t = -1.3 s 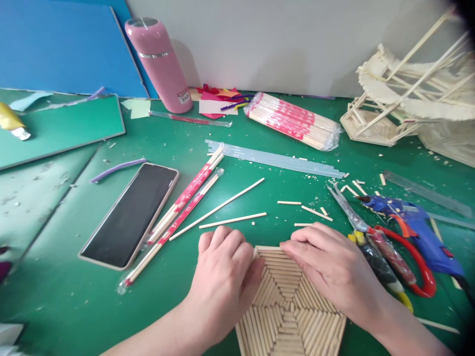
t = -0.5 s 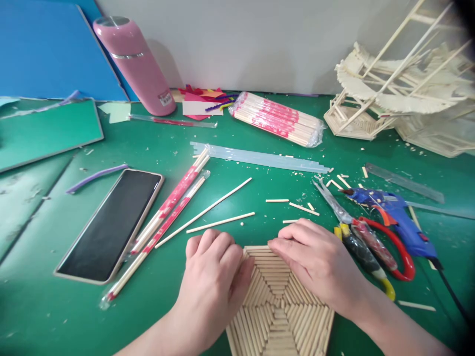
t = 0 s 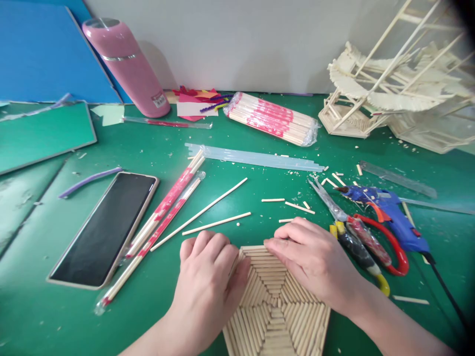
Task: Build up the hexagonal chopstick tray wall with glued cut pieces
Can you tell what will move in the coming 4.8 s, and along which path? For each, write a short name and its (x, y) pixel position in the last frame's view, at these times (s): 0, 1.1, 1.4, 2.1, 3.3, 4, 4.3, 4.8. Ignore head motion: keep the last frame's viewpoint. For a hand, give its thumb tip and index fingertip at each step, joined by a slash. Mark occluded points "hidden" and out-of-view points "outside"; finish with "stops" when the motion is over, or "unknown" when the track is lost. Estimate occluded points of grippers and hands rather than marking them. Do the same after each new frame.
left hand: (243, 256)/(241, 263) (251, 245)/(259, 254) (251, 245)/(260, 254) (250, 244)/(256, 253) (246, 247)/(250, 256) (245, 245)/(249, 258) (248, 255)/(252, 243) (240, 256)/(235, 269)
right hand: (277, 246)/(264, 247) (301, 247)/(288, 247) (301, 247)/(288, 247) (299, 246)/(287, 245) (297, 248)/(286, 248) (298, 248)/(287, 249) (298, 250)/(286, 243) (255, 252)/(248, 251)

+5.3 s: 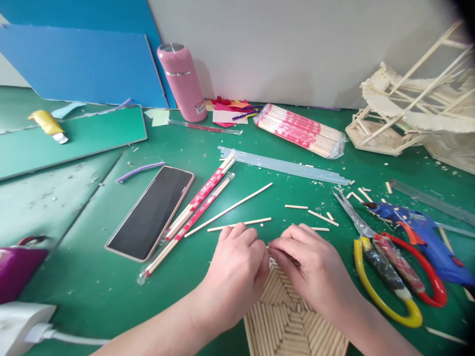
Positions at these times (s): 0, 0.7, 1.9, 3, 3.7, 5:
left hand: (266, 250)/(260, 268) (266, 249)/(261, 267) (271, 249)/(274, 253) (259, 246)/(269, 236) (245, 249)/(258, 236) (299, 258)/(300, 256)
right hand: (276, 247)/(270, 252) (276, 246)/(270, 253) (323, 262)/(311, 253) (355, 262)/(350, 244) (392, 265)/(388, 274) (391, 264)/(402, 250)

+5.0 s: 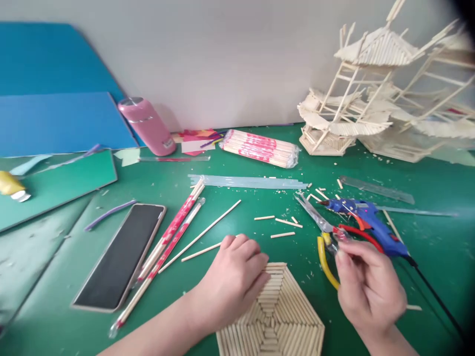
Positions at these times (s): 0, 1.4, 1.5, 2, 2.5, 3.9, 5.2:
hexagonal chopstick tray: (270, 322) (273, 330) (272, 329) (279, 319) (275, 318) stops
cut chopstick piece: (204, 251) (204, 251) (204, 251) (223, 239) (262, 260) (256, 266) (256, 304)
left hand: (267, 269)/(271, 266) (247, 274)/(247, 274) (237, 262)/(237, 248) (215, 243)/(214, 250) (246, 262)/(250, 273) (243, 283)/(238, 290) (236, 275)/(237, 294)
right hand: (341, 256)/(341, 243) (345, 271)/(339, 254) (345, 282)/(338, 266) (316, 301)/(305, 277) (301, 266)/(289, 244) (289, 261)/(281, 262) (281, 282)/(281, 294)

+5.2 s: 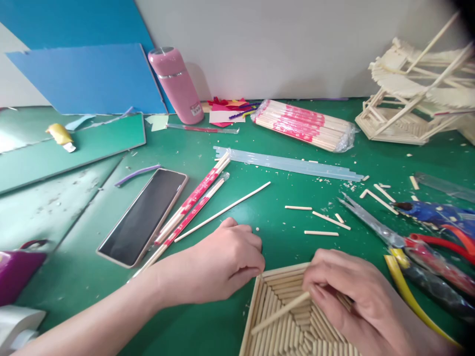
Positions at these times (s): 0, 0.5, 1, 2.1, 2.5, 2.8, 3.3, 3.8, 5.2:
cut chopstick piece: (284, 311) (285, 314) (297, 252) (290, 262) stops
left hand: (256, 266)/(255, 288) (222, 227)/(221, 240) (180, 322)/(174, 294) (264, 265)/(257, 263) (265, 261)/(267, 255) (262, 263)/(268, 260) (264, 261)/(265, 262) (263, 258)/(266, 266) (262, 259)/(267, 267)
right hand: (315, 289)/(313, 305) (317, 289)/(320, 309) (333, 253)/(322, 256) (327, 265)/(316, 262) (325, 264)/(315, 263) (325, 264)/(316, 263) (323, 264)/(315, 264) (325, 263)/(313, 268) (328, 264)/(320, 272)

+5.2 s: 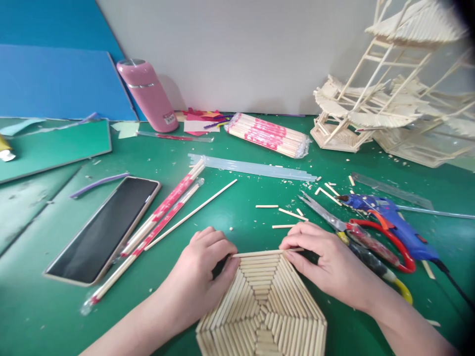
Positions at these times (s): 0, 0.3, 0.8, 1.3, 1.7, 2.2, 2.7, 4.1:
cut chopstick piece: (258, 253) (257, 255) (258, 255) (272, 252) (280, 250) (282, 249) (282, 248) (234, 222)
left hand: (234, 256)/(239, 263) (230, 265)/(237, 264) (230, 259)/(237, 270) (271, 254)/(271, 256) (277, 249)/(275, 262) (276, 248)/(276, 261) (278, 248)/(277, 263) (240, 229)/(240, 233)
right hand: (290, 252)/(284, 260) (288, 254)/(282, 261) (288, 253)/(282, 261) (292, 251)/(284, 258) (292, 252)/(284, 257) (294, 251)/(282, 254) (294, 251)/(283, 254) (377, 266)/(364, 239)

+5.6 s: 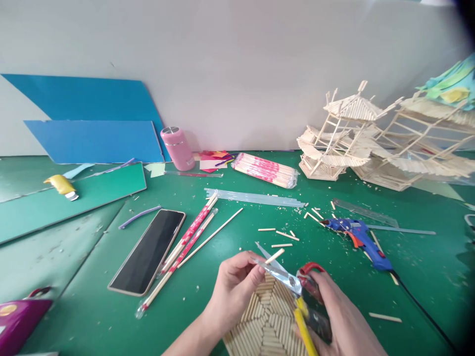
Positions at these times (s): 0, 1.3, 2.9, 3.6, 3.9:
cut chopstick piece: (266, 262) (280, 285) (278, 276) (274, 269) (273, 268)
scissors with red and yellow handles: (301, 292) hidden hidden (303, 307) (302, 310)
left hand: (269, 267)/(272, 271) (280, 289)/(281, 298) (273, 282)/(276, 294) (263, 283)/(272, 286) (263, 281)/(271, 281)

